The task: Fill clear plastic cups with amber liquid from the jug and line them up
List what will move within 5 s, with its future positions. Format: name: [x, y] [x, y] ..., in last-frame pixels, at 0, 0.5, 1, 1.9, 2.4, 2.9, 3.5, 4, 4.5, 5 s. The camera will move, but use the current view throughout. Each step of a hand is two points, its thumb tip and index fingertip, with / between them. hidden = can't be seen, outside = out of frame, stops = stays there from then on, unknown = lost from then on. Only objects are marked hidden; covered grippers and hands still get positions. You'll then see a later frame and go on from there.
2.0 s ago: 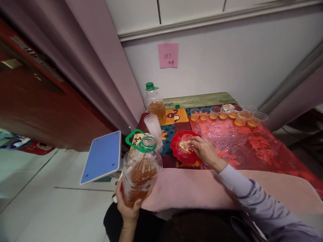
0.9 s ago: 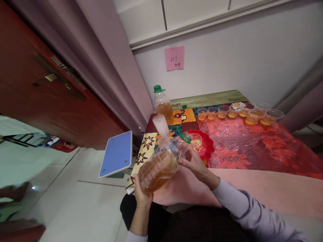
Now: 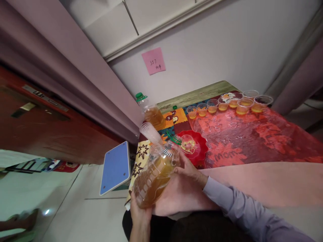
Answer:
left hand: [138, 182]/[140, 177] [135, 185]/[137, 180] [134, 186]/[136, 179] [132, 184]/[136, 178] [131, 182]/[136, 176] stops
right hand: [174, 172]/[170, 145] [175, 169]/[171, 146] [174, 172]/[171, 147] [175, 170]/[170, 147] [175, 167]/[170, 149] stops

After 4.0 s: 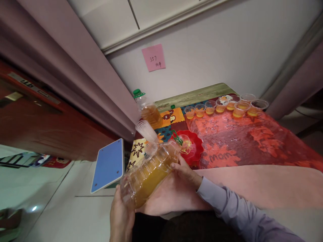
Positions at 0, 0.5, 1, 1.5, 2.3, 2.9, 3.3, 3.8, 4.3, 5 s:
open plastic jug with green handle: [149, 175] [150, 175] [150, 175] [150, 176] [149, 176] [150, 175] [152, 175] [147, 181] [139, 180] [137, 181]
clear plastic cup: [184, 144] [184, 144] [184, 144] [184, 144] [184, 144] [184, 144] [184, 144] [184, 144] [184, 144] [188, 134]
left hand: [122, 179]/[129, 173] [121, 180]/[129, 173] [121, 180]/[129, 174] [121, 181]/[129, 175] [120, 181]/[129, 174] [121, 180]/[129, 175] [123, 184]/[133, 176] [125, 190]/[124, 182] [147, 199]/[121, 183] [145, 195]/[117, 179]
right hand: [170, 164]/[166, 149] [170, 165]/[166, 150] [170, 165]/[166, 149] [170, 165]/[166, 150] [170, 165]/[166, 149] [171, 165]/[166, 149] [169, 171]/[168, 146] [157, 188]/[160, 157] [167, 161]/[169, 137] [185, 136]/[191, 128]

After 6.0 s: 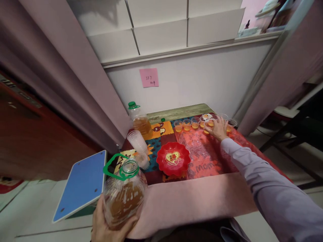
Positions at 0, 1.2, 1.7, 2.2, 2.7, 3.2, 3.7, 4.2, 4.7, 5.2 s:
open plastic jug with green handle: [124, 196] [126, 195] [129, 192] [130, 191] [133, 190] [144, 186] [140, 193] [140, 193] stops
clear plastic cup: hidden hidden [157, 148] [173, 156] stops
left hand: [133, 209]/[102, 194] [136, 218]/[100, 200] [136, 217]/[102, 199] [139, 213]/[105, 194] [141, 212]/[107, 193] [149, 212]/[121, 186] [107, 211]/[118, 198] [101, 214]/[113, 199] [98, 211]/[111, 199] [101, 204]/[113, 195]

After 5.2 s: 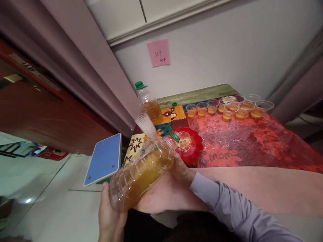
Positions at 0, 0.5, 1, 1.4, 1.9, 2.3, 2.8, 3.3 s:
open plastic jug with green handle: [142, 174] [142, 171] [143, 171] [143, 170] stops
left hand: [108, 179]/[120, 172] [108, 175]/[121, 170] [109, 173]/[121, 168] [109, 172]/[121, 167] [110, 171]/[122, 166] stops
right hand: [172, 149]/[157, 145] [175, 147]/[157, 142] [176, 147]/[158, 142] [176, 146]/[159, 141] [175, 145]/[162, 142] stops

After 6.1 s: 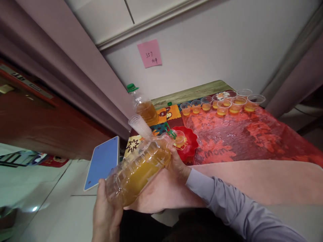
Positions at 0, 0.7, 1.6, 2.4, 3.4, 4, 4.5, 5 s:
open plastic jug with green handle: [139, 171] [142, 170] [132, 177] [133, 173] [132, 173] [135, 169] [135, 171] [136, 171]
clear plastic cup: [179, 139] [179, 139] [179, 139] [178, 138] [210, 110] stops
left hand: [104, 175]/[117, 169] [109, 182]/[120, 174] [129, 205]/[119, 182] [128, 198]/[119, 184] [128, 195]/[121, 186] [129, 202]/[119, 185] stops
right hand: [169, 144]/[154, 142] [167, 148]/[154, 143] [130, 178]/[133, 152] [174, 145]/[176, 134] [206, 110]/[212, 106] [184, 117]/[184, 115] [144, 151]/[143, 149] [145, 146]/[142, 148]

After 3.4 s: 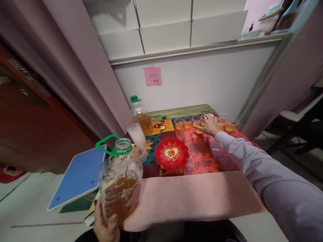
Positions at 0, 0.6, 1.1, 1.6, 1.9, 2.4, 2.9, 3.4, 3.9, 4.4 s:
open plastic jug with green handle: [121, 183] [126, 177] [126, 180] [126, 180] [126, 179] [126, 179] [125, 180] [128, 179] [137, 179] [139, 177]
clear plastic cup: hidden hidden hidden hidden [141, 150] [142, 140] [171, 150] stops
left hand: [115, 207]/[105, 199] [115, 215]/[104, 197] [116, 214]/[104, 196] [115, 214]/[104, 196] [116, 215]/[104, 197] [116, 215]/[104, 197] [116, 215]/[104, 196] [118, 212]/[105, 195] [94, 211]/[105, 187] [102, 197]/[114, 184]
right hand: [196, 126]/[201, 123] [179, 129]/[179, 128] [138, 159]/[136, 158] [140, 154]/[136, 155] [145, 149]/[141, 151] [149, 143]/[145, 144] [175, 151]/[173, 152] [151, 160]/[145, 150] [157, 159]/[149, 147] [162, 153]/[152, 148]

